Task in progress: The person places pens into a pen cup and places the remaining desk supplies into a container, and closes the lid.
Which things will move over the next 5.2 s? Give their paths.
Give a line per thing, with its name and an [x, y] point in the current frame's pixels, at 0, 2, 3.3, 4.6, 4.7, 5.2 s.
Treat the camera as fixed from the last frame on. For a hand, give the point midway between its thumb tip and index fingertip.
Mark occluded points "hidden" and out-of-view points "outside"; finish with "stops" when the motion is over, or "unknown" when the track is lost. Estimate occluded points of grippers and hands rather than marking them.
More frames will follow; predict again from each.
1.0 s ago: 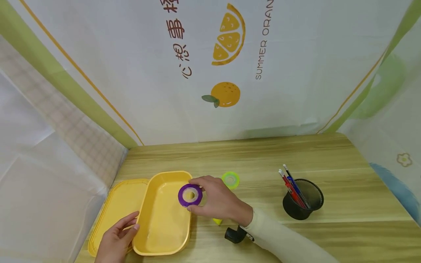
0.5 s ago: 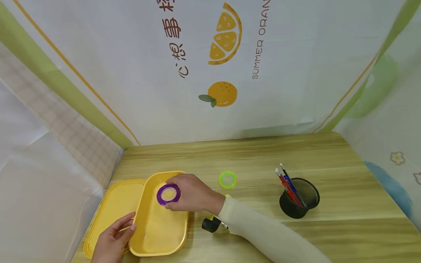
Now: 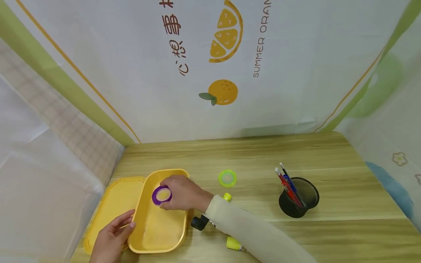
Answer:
purple tape roll: [162, 195] [167, 208] stops
yellow glue stick: [236, 245] hidden [225, 248] [224, 240] [223, 238] [220, 232]

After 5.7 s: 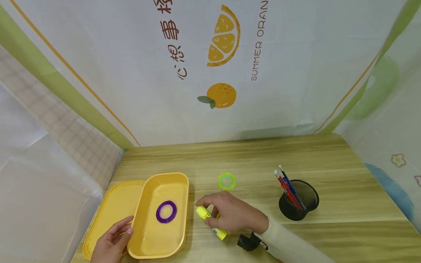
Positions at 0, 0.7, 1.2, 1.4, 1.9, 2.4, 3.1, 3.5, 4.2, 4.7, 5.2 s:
yellow glue stick: [212, 223] [201, 206] [194, 197] [190, 196] [183, 196] [171, 205] [160, 222] [157, 228] [152, 233] [148, 233] [148, 233]
right hand: [197, 215] [187, 197] [182, 189] [179, 187] [172, 187] [160, 198] [150, 215] [148, 220] [147, 222] [146, 218] [153, 205]

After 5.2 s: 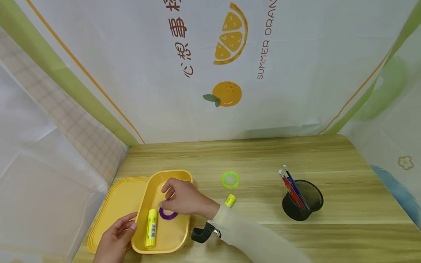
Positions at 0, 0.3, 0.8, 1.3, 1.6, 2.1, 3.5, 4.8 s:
yellow glue stick: [230, 202] [230, 202] [230, 202] [230, 202] [230, 202] [221, 206] [217, 205] [219, 201]
right hand: [158, 201] [167, 197] [185, 190] [207, 189] [216, 192] [224, 198] [215, 199] [217, 194]

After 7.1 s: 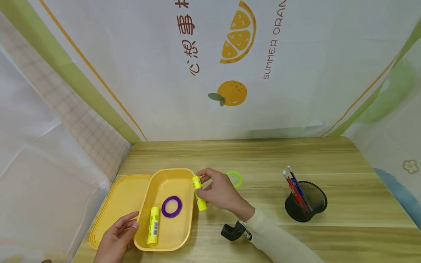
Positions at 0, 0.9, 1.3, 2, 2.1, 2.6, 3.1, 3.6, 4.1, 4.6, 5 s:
yellow glue stick: [199, 193] [178, 204] [172, 211] [169, 220] [169, 221] [161, 228] stops
right hand: [192, 185] [170, 196] [163, 204] [161, 215] [160, 215] [161, 217] [161, 215] [167, 201] [179, 186] [198, 174] [213, 169]

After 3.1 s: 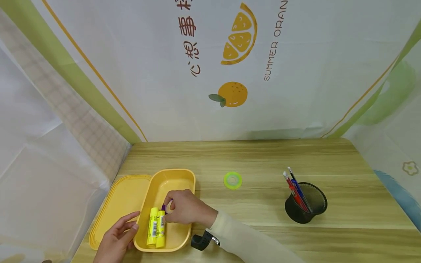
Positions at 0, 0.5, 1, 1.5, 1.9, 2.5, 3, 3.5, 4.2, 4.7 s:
right hand: [161, 215] [167, 202] [180, 186] [198, 174] [213, 170] [228, 172] [229, 176] [227, 180] stops

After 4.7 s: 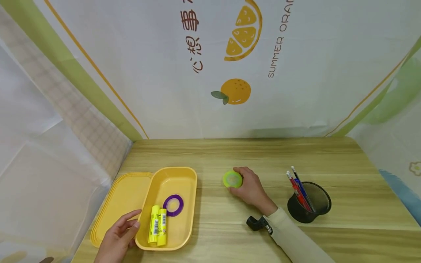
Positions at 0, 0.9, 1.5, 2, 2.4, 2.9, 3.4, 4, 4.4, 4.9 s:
green tape roll: [232, 180] [220, 174] [205, 175] [193, 177] [187, 179] [178, 185] [173, 186] [170, 186] [171, 191] [173, 192]
right hand: [228, 179] [214, 175] [199, 175] [186, 176] [180, 178] [172, 184] [168, 186] stops

